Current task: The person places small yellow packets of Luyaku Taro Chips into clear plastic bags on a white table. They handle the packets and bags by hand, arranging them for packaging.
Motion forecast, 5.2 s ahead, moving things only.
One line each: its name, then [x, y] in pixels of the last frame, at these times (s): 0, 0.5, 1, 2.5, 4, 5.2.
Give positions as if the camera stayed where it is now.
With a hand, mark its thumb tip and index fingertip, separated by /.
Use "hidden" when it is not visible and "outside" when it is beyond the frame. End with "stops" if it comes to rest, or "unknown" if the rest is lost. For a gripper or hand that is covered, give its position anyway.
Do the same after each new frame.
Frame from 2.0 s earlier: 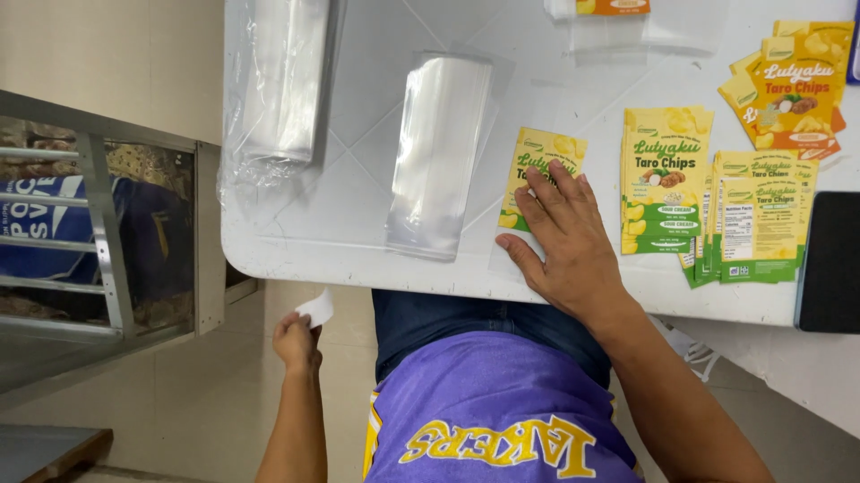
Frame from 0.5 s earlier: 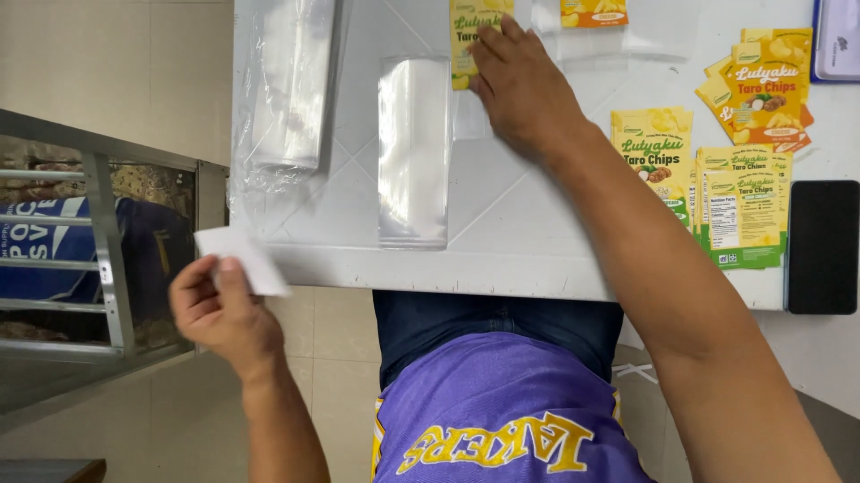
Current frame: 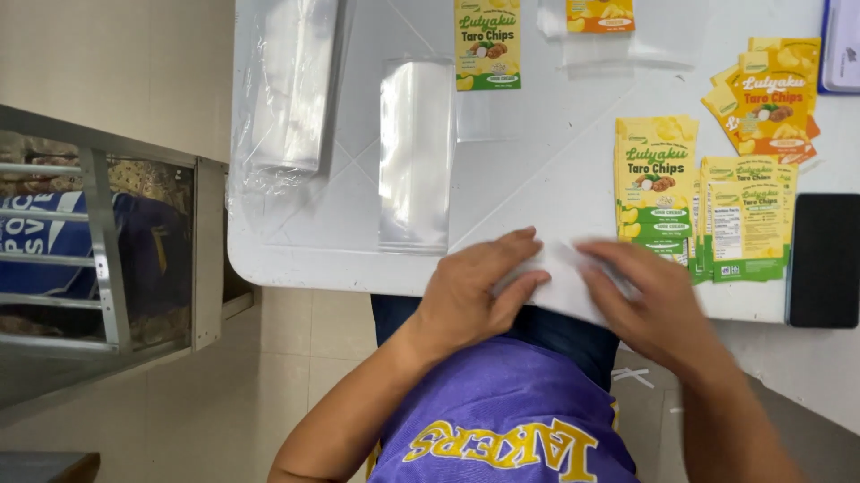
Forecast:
yellow-green taro chips label: [657, 172] [657, 172] [657, 172] [560, 237] [531, 246] [533, 250]
clear plastic bag: hidden [391, 150] [377, 138] hidden hidden hidden
left hand: [545, 279]/[539, 247] [411, 172]/[350, 122] [373, 191]/[376, 185] [538, 231]/[538, 233] [571, 246]/[533, 248] [568, 243]/[532, 254]
right hand: [587, 275]/[579, 249] [640, 320]/[639, 299] [467, 132]/[479, 83] [595, 229]/[604, 212] [578, 251]/[595, 237] [579, 246]/[603, 233]

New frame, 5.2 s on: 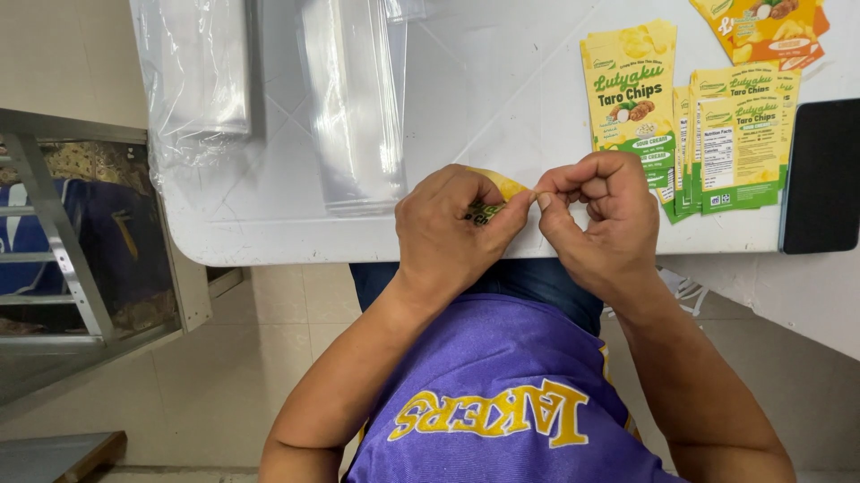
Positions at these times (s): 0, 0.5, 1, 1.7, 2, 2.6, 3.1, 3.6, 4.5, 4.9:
yellow-green taro chips label: [493, 203] [490, 202] [489, 203] [487, 208] [487, 206] [499, 164] [487, 167] [485, 168] [516, 204] [525, 152]
left hand: [529, 191]/[490, 208] [532, 196]/[489, 205] [528, 198]/[491, 204] [525, 206]/[497, 204] [529, 210]/[498, 205] [528, 201]/[534, 200] [528, 203]/[527, 209] [530, 205]/[524, 214] [507, 215]/[509, 192] [514, 136]/[500, 110]
right hand: [544, 193]/[569, 175] [545, 196]/[579, 172] [543, 200]/[574, 171] [545, 211]/[582, 173] [543, 213]/[579, 173] [544, 201]/[601, 177] [545, 205]/[588, 197] [547, 209]/[592, 195] [517, 229]/[507, 217] [535, 166]/[543, 181]

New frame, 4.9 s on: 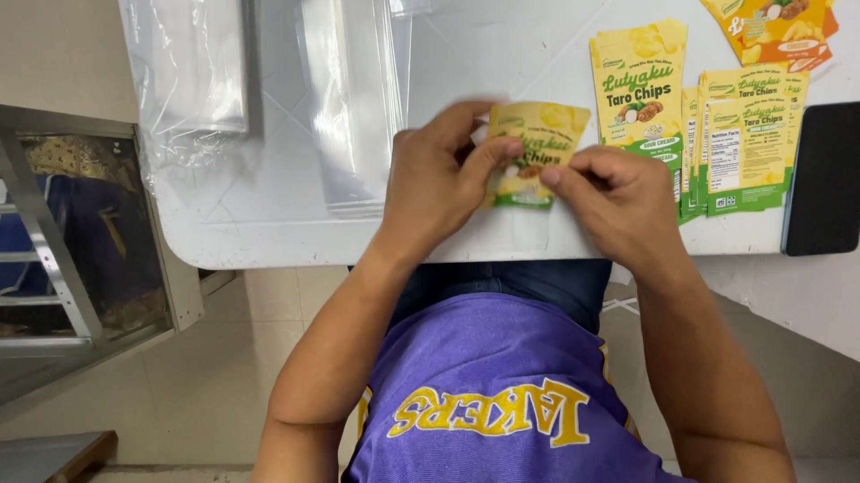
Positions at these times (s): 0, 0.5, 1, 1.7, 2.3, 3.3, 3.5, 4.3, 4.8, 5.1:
yellow-green taro chips label: [533, 154] [518, 128] [514, 122] [514, 122] [514, 123] [513, 123] [511, 124] [506, 130] [518, 126] [506, 132]
white backing paper: hidden hidden hidden hidden hidden hidden hidden hidden [493, 158] [432, 276]
left hand: [523, 138]/[509, 112] [491, 133]/[486, 126] [505, 153]/[490, 131] [505, 156]/[490, 130] [502, 159]/[498, 122] [499, 160]/[503, 122] [499, 159]/[502, 121] [451, 154]/[467, 75] [487, 127]/[446, 40] [408, 284]/[401, 243]
right hand: [542, 169]/[550, 184] [530, 146]/[552, 150] [543, 137]/[557, 136] [539, 136]/[555, 141] [539, 137]/[555, 144] [540, 138]/[555, 139] [531, 107]/[559, 91] [533, 99]/[522, 85] [523, 107]/[517, 90] [490, 148]/[521, 88]

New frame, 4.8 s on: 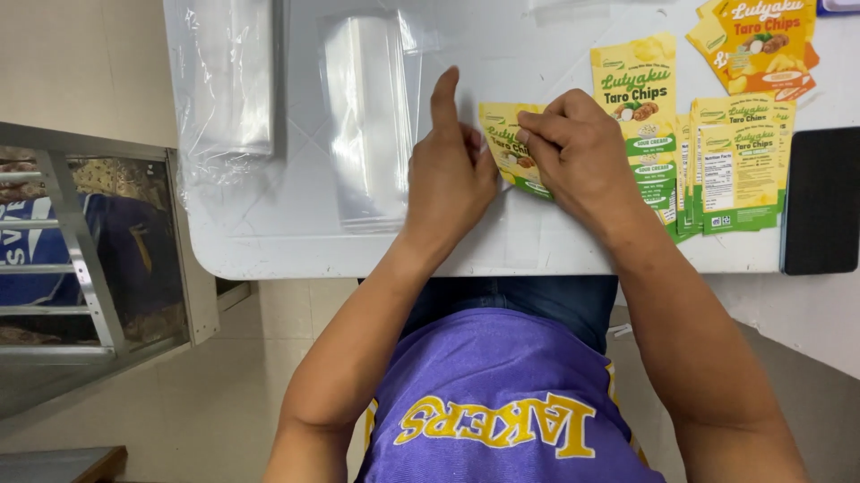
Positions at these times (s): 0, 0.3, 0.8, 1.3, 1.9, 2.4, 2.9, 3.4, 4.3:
yellow-green taro chips label: [517, 149] [507, 155] [506, 154] [497, 167] [510, 196] outside outside outside hidden
clear plastic bag: [513, 217] [501, 221] [499, 221] [494, 230] [506, 253] outside [435, 11] [435, 11] hidden
white backing paper: [494, 177] [437, 287] [356, 363] hidden hidden hidden hidden hidden hidden
yellow-green taro chips label: [636, 97] [636, 97] [636, 97] [636, 97] [636, 97] [636, 97] [636, 97] [670, 79] [586, 160]
clear plastic bag: hidden hidden hidden hidden hidden hidden hidden [362, 135] [488, 153]
left hand: [488, 149]/[451, 73] [414, 294]/[409, 255] [348, 363]/[336, 368] [409, 333]/[422, 318] [486, 280]/[501, 258] outside [421, 201]/[414, 146] [363, 230]/[373, 207] [534, 266]/[516, 216]
right hand: [523, 131]/[517, 117] [492, 169]/[521, 115] [487, 179]/[521, 117] [473, 191]/[493, 155] [539, 185]/[551, 146] [603, 206]/[616, 182] [696, 140]/[720, 125] [672, 109]/[700, 112] [593, 195]/[606, 177]

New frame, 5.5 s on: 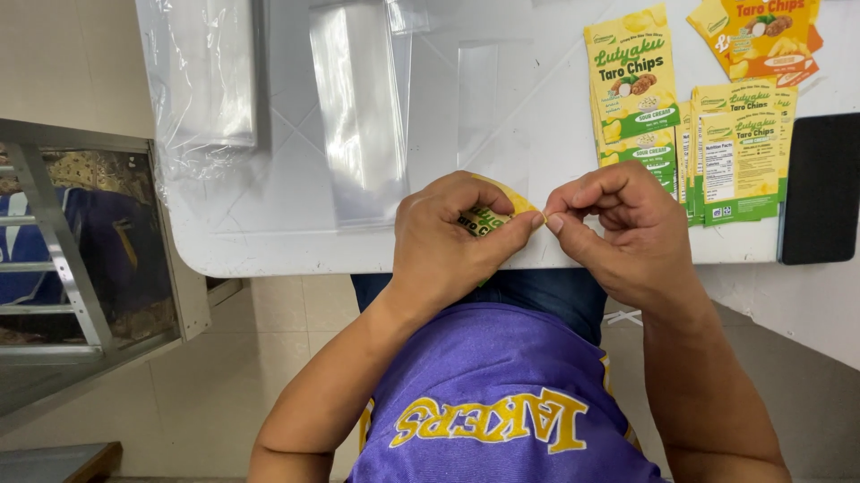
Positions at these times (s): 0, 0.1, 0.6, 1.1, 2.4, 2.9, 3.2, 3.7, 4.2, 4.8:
yellow-green taro chips label: [494, 212] [494, 212] [497, 213] [501, 213] [500, 194] [515, 166] [517, 190] [512, 214] [512, 215] [550, 186]
left hand: [538, 214]/[510, 217] [535, 212]/[508, 218] [534, 206]/[508, 218] [534, 204]/[508, 215] [540, 202]/[514, 180] [539, 217]/[539, 210] [520, 225]/[523, 233] [511, 214]/[508, 192] [508, 205]/[473, 138] [522, 225]/[477, 157]
right hand: [552, 222]/[582, 205] [551, 221]/[578, 207] [550, 218]/[576, 209] [546, 207]/[572, 204] [558, 207]/[607, 193] [552, 209]/[594, 212] [578, 196]/[606, 191] [515, 224]/[507, 232] [532, 222]/[534, 225] [570, 197]/[567, 192]

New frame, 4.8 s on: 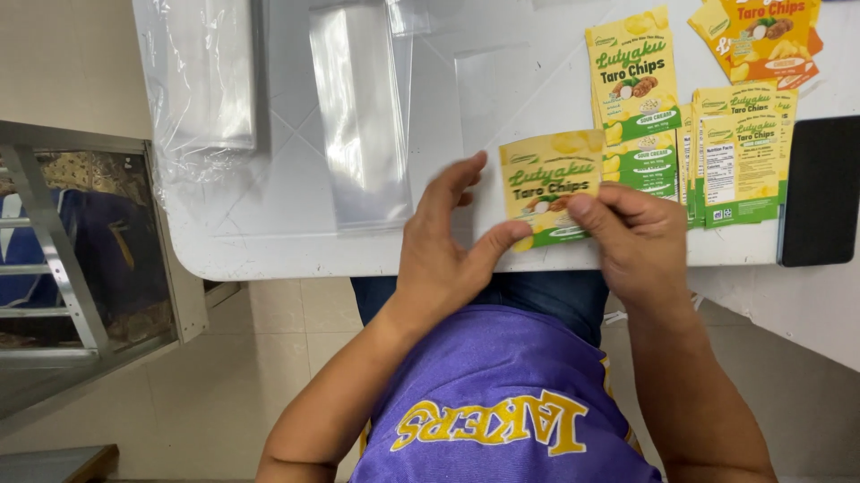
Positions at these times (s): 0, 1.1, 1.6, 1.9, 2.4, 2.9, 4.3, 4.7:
yellow-green taro chips label: [552, 189] [505, 153] stops
left hand: [524, 228]/[479, 160] [485, 187]/[485, 179] [485, 183]/[485, 172] [484, 181]/[486, 171] [480, 179]/[487, 161] [481, 180]/[488, 154] [479, 182]/[486, 154] [474, 184]/[486, 157]
right hand: [572, 200]/[569, 195] [534, 176]/[540, 175] [536, 171]/[539, 173] [533, 171]/[540, 170] [534, 173]/[542, 170] [536, 171]/[542, 170] [532, 130]/[550, 117] [518, 97]/[547, 93]

